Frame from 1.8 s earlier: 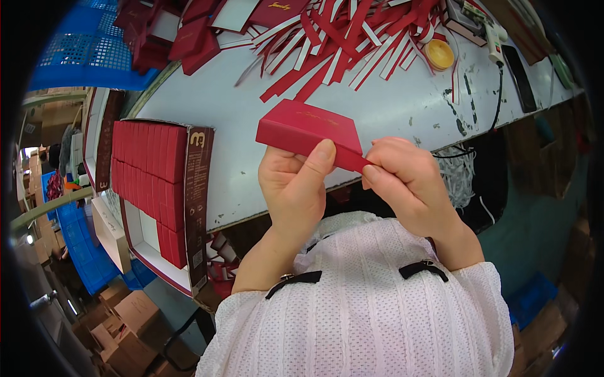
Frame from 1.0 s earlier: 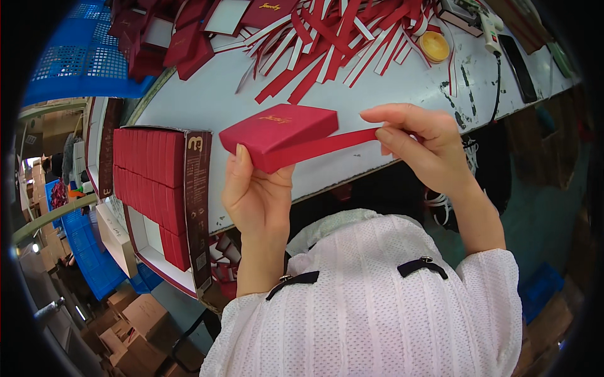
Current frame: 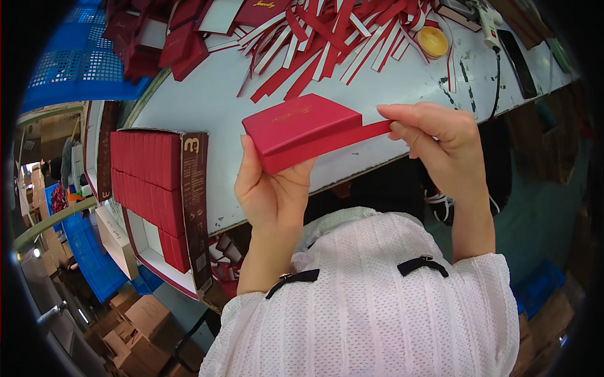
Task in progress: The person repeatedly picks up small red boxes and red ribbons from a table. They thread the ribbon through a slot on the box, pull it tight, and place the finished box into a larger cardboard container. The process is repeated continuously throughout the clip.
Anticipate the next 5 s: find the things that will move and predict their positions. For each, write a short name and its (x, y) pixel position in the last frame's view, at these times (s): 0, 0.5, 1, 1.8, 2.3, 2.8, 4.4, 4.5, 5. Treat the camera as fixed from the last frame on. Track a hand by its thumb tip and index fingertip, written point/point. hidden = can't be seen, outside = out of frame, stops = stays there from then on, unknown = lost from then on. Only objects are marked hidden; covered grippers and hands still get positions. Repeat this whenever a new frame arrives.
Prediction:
red jewelry box lid: (300, 128) (294, 124) (309, 129) (330, 144) (323, 150) (316, 197) hidden hidden hidden
red ribbon strip: (330, 143) (326, 143) (324, 144) (362, 145) (352, 147) (323, 219) hidden hidden hidden
red ribbon strip: hidden hidden hidden hidden hidden hidden (257, 80) (259, 79) (253, 97)
left hand: (238, 141)/(261, 119) (264, 142)/(296, 112) (248, 140)/(272, 120) (298, 133)/(332, 114) (270, 149)/(289, 123) (302, 219)/(295, 213) (248, 114)/(241, 106) (263, 100)/(247, 92) (247, 113)/(245, 110)
right hand: (399, 127)/(388, 111) (368, 145)/(351, 127) (381, 117)/(375, 103) (372, 145)/(383, 123) (346, 151)/(341, 164) (307, 82)/(300, 62) (264, 68)/(266, 65) (270, 69)/(271, 66) (267, 99)/(265, 98)

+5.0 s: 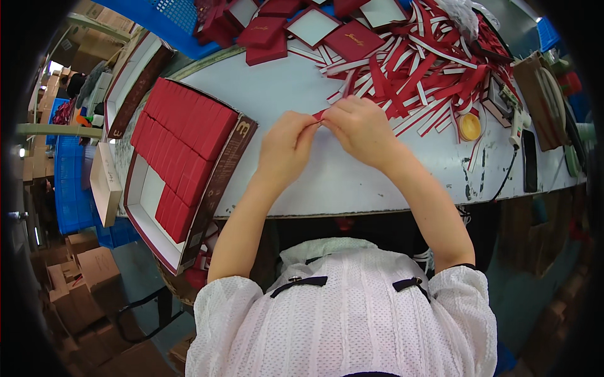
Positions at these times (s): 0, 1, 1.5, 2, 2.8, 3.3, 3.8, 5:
red jewelry box lid: (261, 31) (261, 31) (261, 31) (261, 31) (311, 44) (398, 169) (381, 175) (382, 179)
red ribbon strip: (323, 114) (409, 150) (311, 180) (421, 206) (407, 206) (463, 147) (387, 198) (383, 196)
white backing strip: hidden (405, 148) (444, 215) hidden hidden hidden hidden hidden
left hand: (313, 124)/(312, 121) (376, 183)/(378, 186) (212, 158)/(217, 148) (405, 213)/(424, 213) (319, 77)/(286, 37) (363, 194)/(374, 166) (347, 167)/(372, 157) (311, 167)/(334, 156)
right hand: (334, 121)/(332, 119) (390, 190)/(391, 181) (482, 230)/(482, 223) (408, 224)/(432, 199) (401, 209)/(392, 213) (440, 160)/(444, 166) (402, 215)/(413, 230) (427, 191)/(423, 171)

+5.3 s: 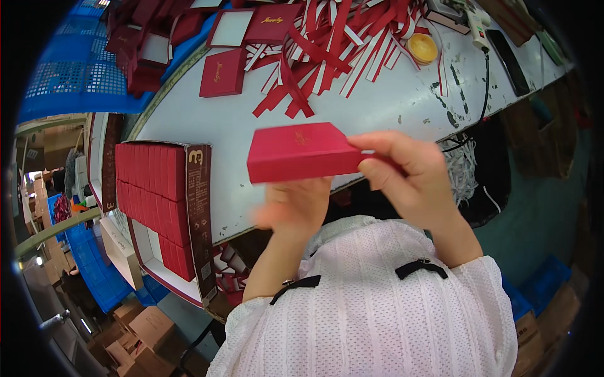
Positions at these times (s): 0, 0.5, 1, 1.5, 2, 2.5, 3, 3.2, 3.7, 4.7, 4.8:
red jewelry box lid: (302, 152) (312, 141) (308, 129) (312, 144) (333, 157) (329, 173) (301, 182) (309, 201) (143, 263) hidden hidden
red ribbon strip: (326, 165) (335, 157) (342, 159) (330, 165) (363, 161) (351, 175) (303, 182) (314, 213) (133, 253) hidden hidden
red ribbon strip: hidden hidden hidden hidden hidden hidden hidden hidden (279, 74) (268, 147) (273, 132)
white backing strip: hidden hidden hidden hidden hidden hidden hidden hidden hidden (270, 150) (283, 147)
left hand: (275, 174)/(290, 143) (248, 152)/(270, 132) (268, 143)/(294, 119) (248, 153)/(271, 137) (299, 141)/(333, 124) (305, 154)/(328, 147) (329, 198)/(295, 152) (304, 212)/(295, 200) (142, 287)/(142, 280) (274, 158)/(286, 155) (288, 153)/(301, 153)
right hand: (367, 163)/(355, 141) (393, 136)/(381, 118) (369, 166)/(362, 149) (385, 138)/(376, 120) (371, 167)/(376, 151) (392, 153)/(402, 111) (310, 182)/(319, 190) (324, 102)/(319, 95) (286, 80)/(282, 75) (294, 155)/(282, 145) (315, 154)/(300, 136)

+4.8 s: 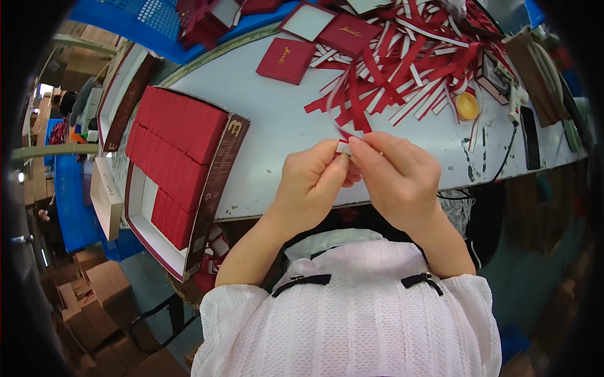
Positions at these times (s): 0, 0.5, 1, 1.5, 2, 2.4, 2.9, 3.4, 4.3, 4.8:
red jewelry box lid: (286, 60) (286, 60) (286, 60) (286, 60) (286, 60) (285, 56) (370, 150) (345, 152) (345, 155) (352, 158)
red ribbon strip: (340, 132) (370, 154) (378, 168) (309, 215) (397, 212) (408, 220) (432, 194) (368, 188) (375, 182) (370, 179)
white backing strip: (343, 148) (359, 170) (380, 189) (444, 219) hidden hidden hidden hidden hidden hidden
left hand: (347, 156)/(356, 159) (353, 176)/(364, 176) (374, 193)/(382, 190) (214, 199)/(218, 194) (382, 217)/(398, 209) (295, 70)/(256, 42) (360, 182)/(369, 137) (328, 161)/(349, 146) (352, 165)/(356, 149) (301, 151)/(318, 140)
right hand: (368, 164)/(365, 145) (470, 169)/(463, 165) (394, 192)/(396, 184) (478, 221)/(477, 215) (414, 212)/(421, 199) (409, 234)/(408, 231) (385, 190)/(414, 183) (376, 202)/(387, 207) (394, 192)/(394, 198) (416, 177)/(415, 161)

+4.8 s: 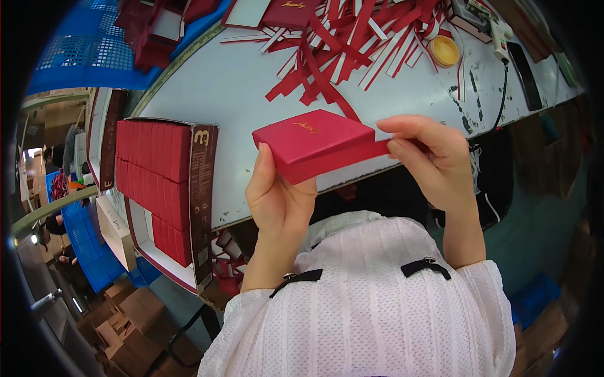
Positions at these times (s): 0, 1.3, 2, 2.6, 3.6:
red jewelry box lid: (313, 141) (323, 139) (314, 131) (316, 122) (312, 133)
red ribbon strip: (338, 160) (349, 145) (342, 150) (369, 147) (335, 151)
left hand: (256, 149)/(270, 133) (260, 142)/(279, 128) (282, 136)/(308, 120) (285, 118)/(311, 106) (249, 137)/(270, 128)
right hand: (394, 145)/(388, 128) (400, 135)/(394, 120) (375, 151)/(372, 141) (380, 150)/(380, 127) (391, 132)/(387, 116)

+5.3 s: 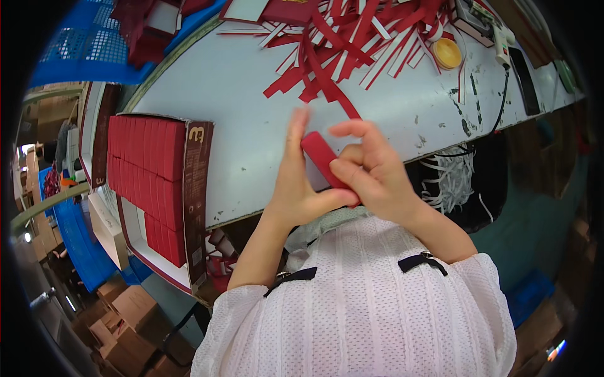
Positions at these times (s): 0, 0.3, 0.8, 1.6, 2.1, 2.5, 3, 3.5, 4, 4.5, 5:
red jewelry box lid: (326, 163) (316, 193) (140, 235) hidden hidden hidden hidden hidden hidden hidden hidden
red jewelry box lid: (245, 8) (245, 8) (245, 8) (245, 8) (245, 8) (245, 8) (245, 8) (240, 10) (340, 129) (331, 128) (340, 142)
red ribbon strip: (326, 163) (320, 206) (134, 224) hidden hidden hidden hidden hidden hidden hidden hidden
red ribbon strip: hidden hidden (317, 93) (321, 178) (371, 161) (297, 200) (386, 180) (454, 178) (434, 78) (368, 162) (373, 171)
white backing strip: hidden hidden hidden (312, 168) (408, 153) (456, 168) hidden hidden hidden hidden hidden
left hand: (344, 183)/(314, 123) (306, 199)/(300, 191) (128, 255)/(130, 248) (312, 173)/(327, 172) (351, 171)/(355, 170) (180, 221)/(188, 228) (363, 189)/(386, 179) (249, 25)/(244, 28) (239, 123)/(301, 105) (324, 147)/(325, 114) (334, 176)/(339, 130)
right hand: (340, 169)/(334, 137) (363, 112)/(349, 101) (334, 114)/(328, 109) (339, 174)/(335, 164) (426, 143)/(419, 145) (489, 167)/(489, 164) (400, 181)/(402, 157) (494, 184)/(477, 183) (386, 124)/(413, 91) (382, 176)/(386, 176) (390, 184)/(406, 194)

